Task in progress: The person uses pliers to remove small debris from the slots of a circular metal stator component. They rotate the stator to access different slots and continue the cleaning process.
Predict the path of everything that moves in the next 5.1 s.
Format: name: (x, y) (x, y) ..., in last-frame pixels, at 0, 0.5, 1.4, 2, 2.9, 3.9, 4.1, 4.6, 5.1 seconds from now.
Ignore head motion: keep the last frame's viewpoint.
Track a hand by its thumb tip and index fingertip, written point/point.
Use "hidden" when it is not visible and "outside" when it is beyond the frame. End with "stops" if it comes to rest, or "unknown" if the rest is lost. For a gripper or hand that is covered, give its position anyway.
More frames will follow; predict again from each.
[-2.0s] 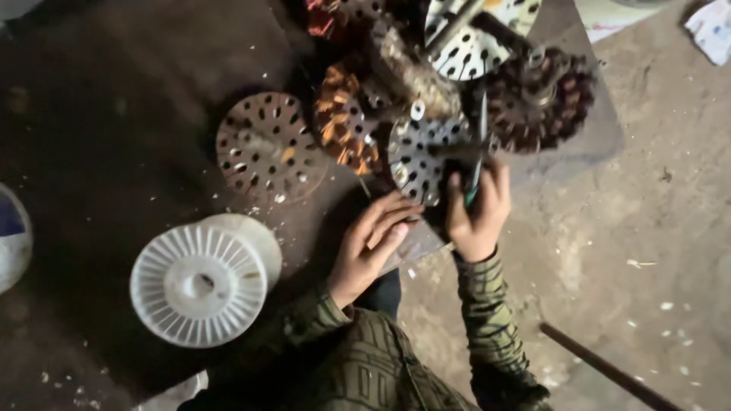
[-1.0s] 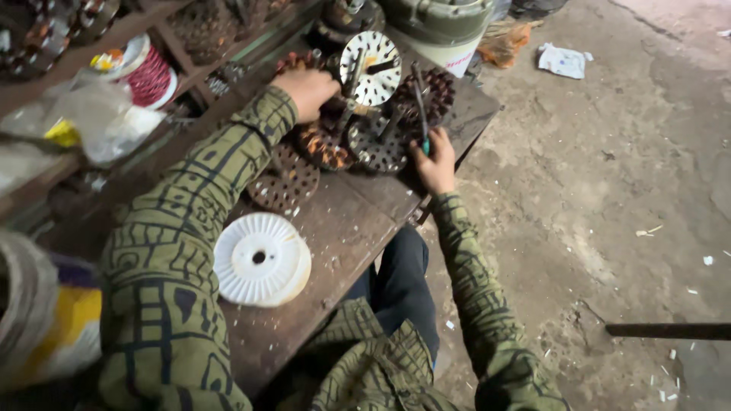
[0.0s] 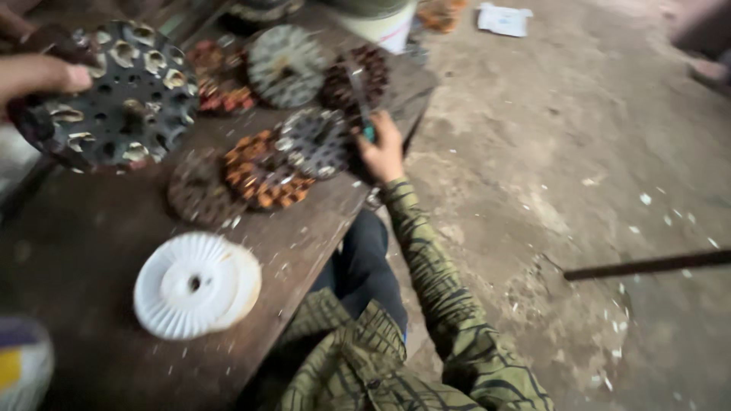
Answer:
needle-nose pliers with green grip: (363, 108) (362, 104) (366, 99) (365, 102) (369, 109) (362, 112) (357, 113) (297, 294) (286, 313)
grey slotted stator with wire remnants: (112, 97) (39, 297) (179, 282) (199, 300) (174, 286) (149, 308) (158, 303) (156, 296) (177, 296)
left hand: (89, 79)/(62, 57) (4, 287)/outside (136, 361)/(117, 313) (128, 325)/(145, 296) (132, 314)/(123, 321) (158, 307)/(143, 300) (167, 305)/(151, 300) (165, 301)/(147, 291) (184, 306)/(171, 291)
right hand: (354, 130)/(363, 122) (356, 128)/(361, 120) (362, 124)/(368, 115) (362, 128)/(373, 120) (363, 129)/(375, 121) (359, 139)/(364, 129) (354, 139)/(360, 127) (311, 318)/(303, 311) (302, 336)/(296, 324)

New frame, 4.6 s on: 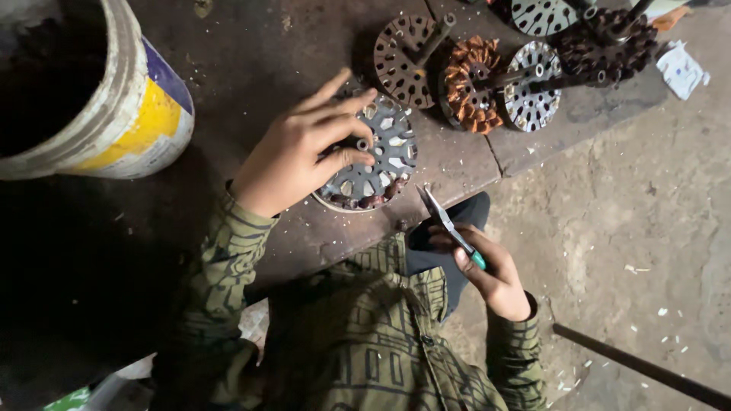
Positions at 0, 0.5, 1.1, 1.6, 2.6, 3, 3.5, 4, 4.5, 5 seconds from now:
needle-nose pliers with green grip: (449, 225) (442, 237) (419, 232) (425, 228) (412, 230) (430, 224) (433, 226) (429, 236) (421, 238) (450, 227)
grey slotted stator with wire remnants: (363, 151) (366, 161) (363, 161) (365, 162) (369, 165) (369, 165) (369, 165) (369, 165) (380, 158) (373, 136)
left hand: (369, 161)/(357, 140) (369, 175)/(363, 153) (370, 176)/(363, 156) (370, 175)/(364, 155) (392, 171)/(381, 148) outside outside (429, 399)/(473, 392) (387, 143)/(388, 134) (387, 237)/(410, 159)
right hand: (456, 255)/(441, 242) (455, 268)/(445, 253) (411, 252)/(419, 252) (432, 261)/(428, 257) (438, 269)/(421, 272) (422, 251)/(416, 243) (425, 261)/(430, 257) (455, 267)/(428, 264) (422, 260)/(433, 259) (453, 261)/(441, 264)

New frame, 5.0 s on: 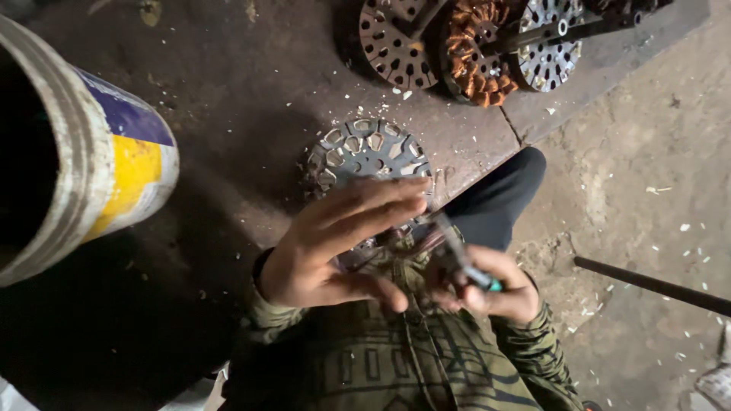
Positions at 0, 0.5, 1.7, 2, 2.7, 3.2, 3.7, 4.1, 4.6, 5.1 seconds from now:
needle-nose pliers with green grip: (459, 253) (436, 283) (416, 248) (416, 245) (431, 260) (430, 274) (431, 246) (396, 268) (381, 283) (377, 318)
grey slotted stator with wire remnants: (367, 177) (367, 177) (370, 207) (372, 206) (380, 209) (376, 218) (369, 212) (366, 210) (355, 225) (355, 225)
clump of reddish copper wire: (425, 241) (316, 241) (328, 171) (337, 168) (345, 165) (340, 168) (335, 170) (335, 166) (339, 271) hidden
left hand: (395, 312)/(412, 213) (346, 278)/(332, 206) (364, 164)/(331, 133) (363, 168)/(334, 137) (369, 165)/(343, 139) (366, 175)/(344, 149) (357, 173)/(334, 144) (353, 170)/(329, 141) (295, 328)/(338, 276) outside
right hand: (468, 298)/(454, 296) (451, 310)/(444, 306) (444, 278)/(423, 268) (413, 269)/(419, 249) (457, 290)/(445, 302) (473, 314)/(455, 318) (442, 289)/(424, 273) (428, 299)/(429, 281) (395, 332)/(383, 316) (403, 351)/(366, 339)

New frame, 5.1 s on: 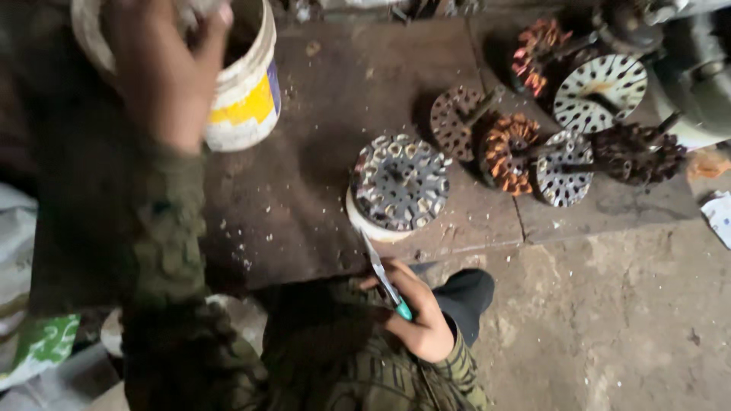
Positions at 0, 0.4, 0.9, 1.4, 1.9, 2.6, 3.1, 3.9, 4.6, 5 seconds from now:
needle-nose pliers with green grip: (383, 276) (572, 311) (464, 314) (624, 397) (592, 288) (435, 275) (446, 280) (448, 279) (429, 267) (438, 280)
grey slotted stator with wire remnants: (400, 182) (400, 182) (422, 179) (411, 176) (413, 176) (423, 180) (417, 184) (406, 188) stops
left hand: (231, 23)/outside (409, 150)/(418, 123) (415, 150)/(417, 144) (409, 143)/(413, 147) (410, 144)/(416, 143) (424, 177)/(426, 165) (404, 165)/(405, 164) (387, 151)/(396, 134) (389, 153)/(398, 140) (389, 153)/(398, 140)
right hand: (390, 320)/(368, 286) (483, 389)/(505, 339) outside/(550, 391) outside/(533, 398) (593, 310)/(529, 312) (449, 323)/(442, 294) (462, 323)/(457, 296) (477, 328)/(462, 302) (426, 297)/(423, 299) (446, 314)/(441, 309)

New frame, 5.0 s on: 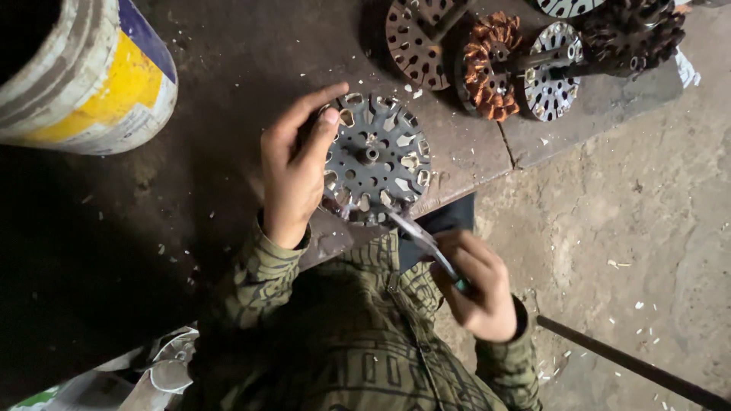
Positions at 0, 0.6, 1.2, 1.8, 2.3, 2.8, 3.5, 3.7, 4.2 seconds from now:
needle-nose pliers with green grip: (425, 241) (411, 250) (408, 252) (415, 250) (447, 229) (340, 283) (426, 249) (432, 250) (428, 244)
grey slotted stator with wire remnants: (372, 156) (368, 156) (370, 166) (374, 169) (372, 161) (330, 155) (346, 154) stops
clump of dark copper wire: hidden hidden hidden (407, 228) (428, 202) hidden hidden hidden hidden
left hand: (337, 113)/(344, 90) (337, 113)/(345, 90) (339, 118)/(348, 95) (337, 121)/(351, 100) (319, 119)/(320, 95) (295, 248)/(333, 221) (325, 119)/(326, 109) (331, 122)/(331, 112) (332, 124)/(331, 116)
right hand: (439, 276)/(434, 273) (409, 303)/(412, 260) (416, 298)/(416, 274) (415, 325)/(399, 305) (423, 299)/(419, 277) (354, 327)/(329, 310) (442, 286)/(443, 272) (451, 287)/(450, 271) (449, 284)/(449, 268)

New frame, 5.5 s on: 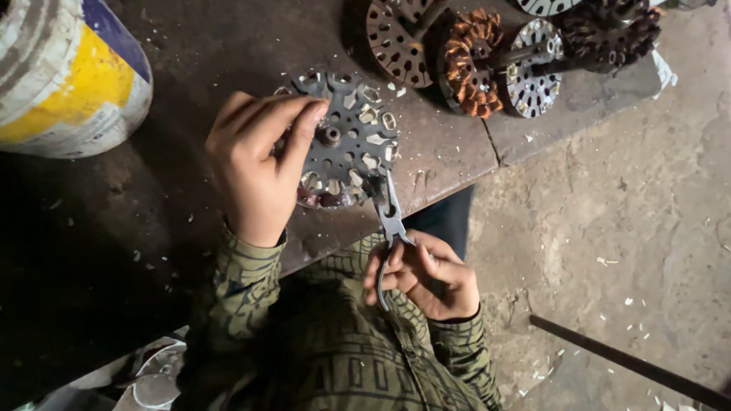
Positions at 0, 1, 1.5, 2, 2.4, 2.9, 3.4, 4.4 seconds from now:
needle-nose pliers with green grip: (393, 224) (417, 206) (324, 273) (335, 246) (380, 244) (378, 239) (373, 235) (379, 231)
clump of dark copper wire: hidden (387, 185) (284, 219) (290, 220) (263, 184) (296, 139) (298, 148) (283, 156)
left hand: (316, 104)/(312, 96) (317, 105)/(312, 97) (256, 215)/(321, 212) (235, 241)/(332, 205) (288, 152)/(302, 160) (323, 114)/(297, 111) (317, 118)/(304, 128) (297, 116)/(293, 126)
right hand: (428, 255)/(401, 272) (426, 218)/(439, 207) (334, 307)/(346, 298) (345, 286)/(346, 285) (383, 280)/(379, 273) (391, 276)/(392, 267) (390, 255)/(376, 260) (377, 261)/(378, 242)

